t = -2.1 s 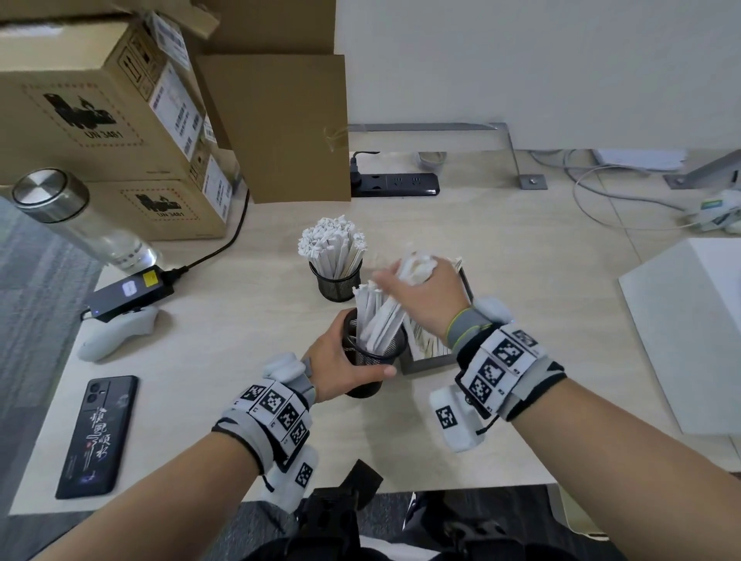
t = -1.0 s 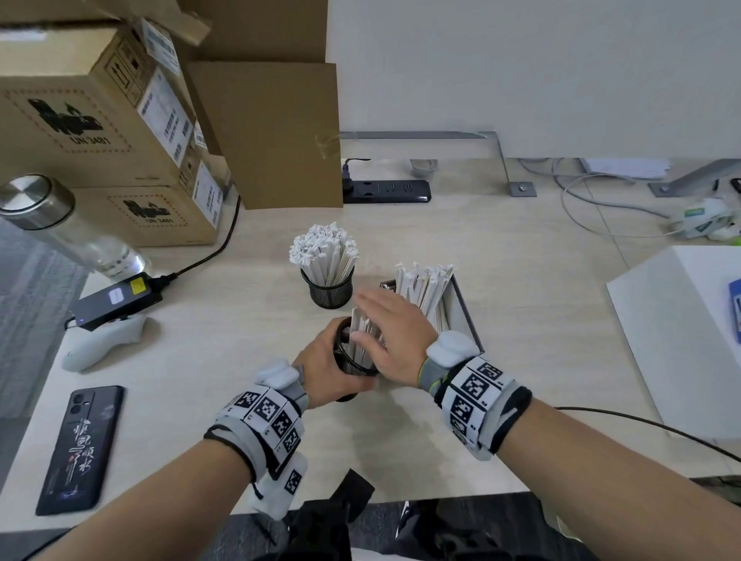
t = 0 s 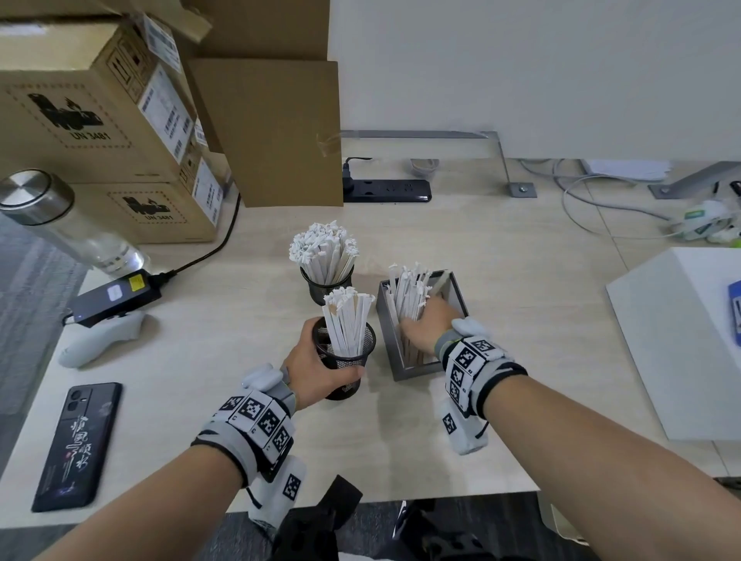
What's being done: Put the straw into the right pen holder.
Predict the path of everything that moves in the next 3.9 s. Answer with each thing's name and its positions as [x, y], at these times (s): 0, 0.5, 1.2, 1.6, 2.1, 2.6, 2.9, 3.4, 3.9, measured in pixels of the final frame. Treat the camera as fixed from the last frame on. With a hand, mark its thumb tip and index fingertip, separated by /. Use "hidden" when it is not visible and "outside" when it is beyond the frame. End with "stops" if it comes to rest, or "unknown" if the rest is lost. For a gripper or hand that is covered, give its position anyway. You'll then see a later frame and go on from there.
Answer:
black mesh pen holder: [344, 359] [343, 356] [355, 356] [347, 357] [338, 349] [340, 356] [343, 354] [351, 357] [362, 362]
bunch of white wrapped straws: [410, 303] [437, 310] [370, 306] hidden hidden hidden hidden hidden hidden
bunch of white wrapped straws: hidden hidden hidden hidden [419, 309] [410, 300] [422, 307] [439, 263] [382, 292]
left hand: [361, 369]/[332, 322] [365, 368]/[334, 320] [376, 371]/[350, 313] [374, 371]/[351, 323] [354, 363]/[326, 314] [354, 370]/[326, 321] [357, 370]/[328, 319] [365, 372]/[341, 318] [377, 379]/[356, 316]
right hand: [401, 321]/[412, 324] [427, 299]/[450, 312] [362, 289]/[381, 252] [344, 305]/[360, 253] [421, 300]/[424, 303] [402, 310]/[407, 303] [414, 301]/[418, 307] [424, 243]/[426, 259] [363, 274]/[372, 291]

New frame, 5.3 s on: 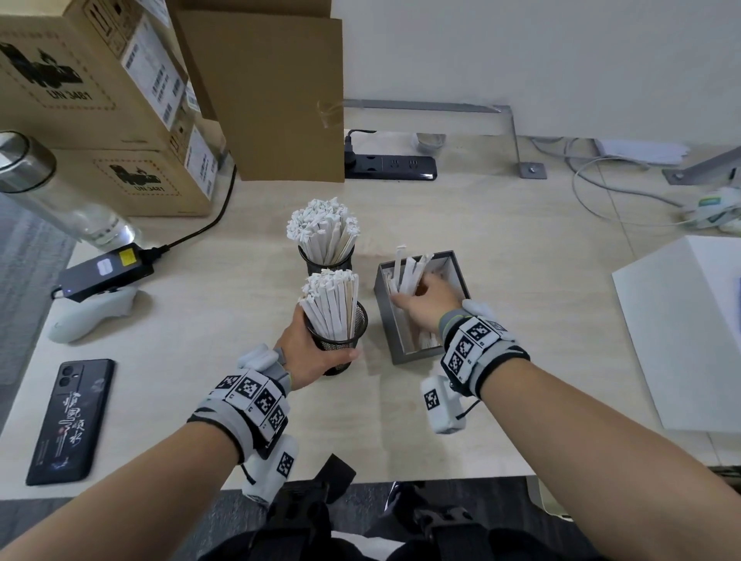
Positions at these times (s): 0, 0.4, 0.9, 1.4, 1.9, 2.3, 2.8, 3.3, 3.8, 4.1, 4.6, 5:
black mesh pen holder: [336, 337] [335, 338] [336, 336] [335, 335] [343, 323] [338, 324] [338, 324] [328, 332] [328, 340] [331, 343] [334, 350] [350, 351]
bunch of white wrapped straws: [409, 283] [402, 288] [396, 293] [414, 283] [373, 273] [360, 274] hidden hidden hidden hidden hidden hidden
bunch of white wrapped straws: hidden hidden hidden hidden hidden hidden hidden [420, 313] [405, 304] [401, 307] [403, 308] [399, 312]
left hand: [356, 353]/[319, 299] [354, 354]/[317, 303] [355, 354]/[318, 302] [355, 349]/[322, 295] [367, 336]/[341, 282] [361, 338]/[329, 280] [365, 338]/[339, 284] [350, 339]/[313, 291] [352, 349]/[315, 298] [354, 352]/[316, 303] [355, 357]/[318, 307] [375, 360]/[337, 309]
right hand: [393, 294]/[403, 286] [388, 302]/[390, 307] [379, 312]/[390, 312] [401, 259]/[403, 280] [345, 268]/[353, 280] [347, 246]/[374, 212] [335, 277]/[340, 236] [417, 290]/[423, 287] [405, 326]/[416, 313] [401, 329]/[410, 315] [392, 327]/[407, 314] [387, 316]/[388, 327]

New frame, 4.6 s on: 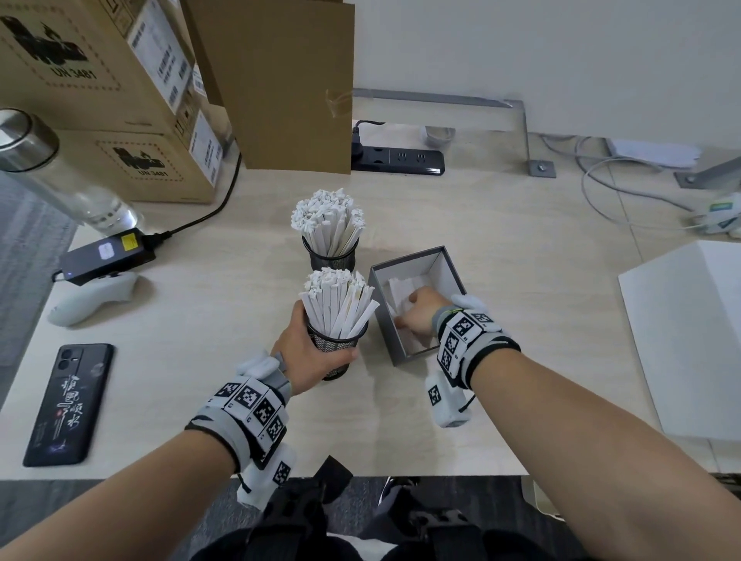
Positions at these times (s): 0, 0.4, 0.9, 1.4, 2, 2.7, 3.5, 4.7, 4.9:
black mesh pen holder: [335, 342] [351, 344] [334, 342] [330, 341] [330, 334] [344, 331] [316, 331] [307, 331] [309, 329]
bunch of white wrapped straws: [406, 303] [401, 307] [395, 311] [389, 313] [427, 287] [380, 263] hidden hidden hidden
left hand: [357, 351]/[321, 299] [376, 354]/[339, 301] [360, 351]/[319, 299] [357, 352]/[320, 299] [357, 342]/[315, 289] [372, 344]/[336, 290] [342, 342]/[308, 290] [333, 335]/[295, 291] [334, 337]/[301, 291]
right hand: [394, 322]/[410, 309] [390, 311]/[390, 321] [353, 302]/[389, 310] [341, 307]/[373, 313] [409, 259]/[407, 266] [377, 221]/[372, 237] [331, 271]/[335, 235] [388, 262]/[384, 280] [374, 210]/[355, 226]

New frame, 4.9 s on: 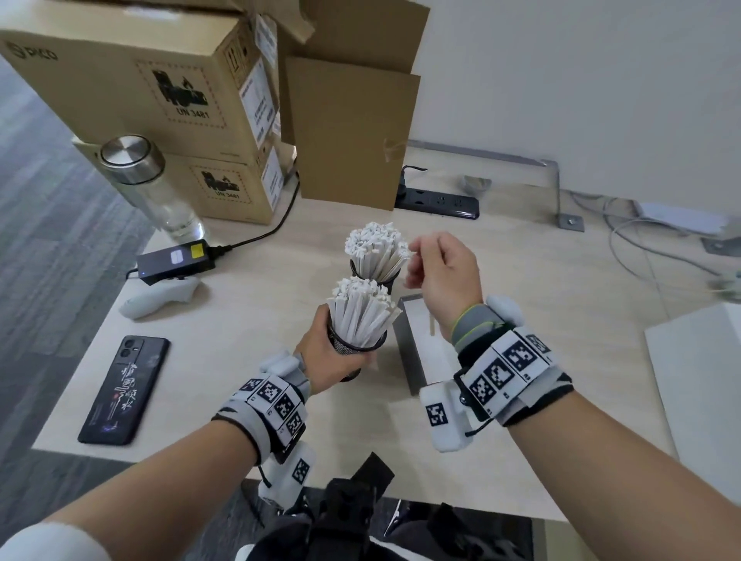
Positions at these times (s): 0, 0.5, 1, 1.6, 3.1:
black mesh pen holder: [353, 344] [325, 326] [316, 299] [312, 254] [325, 256]
gray open box: [430, 342] [430, 342] [475, 315] [478, 313] [474, 280]
left hand: [374, 353]/[348, 308] [346, 342]/[315, 301] [334, 315]/[309, 279] [331, 267]/[309, 240] [364, 381]/[375, 343]
right hand: [427, 244]/[410, 256] [383, 269]/[382, 263] [437, 314]/[446, 286] [356, 270]/[391, 257] [449, 307]/[440, 289]

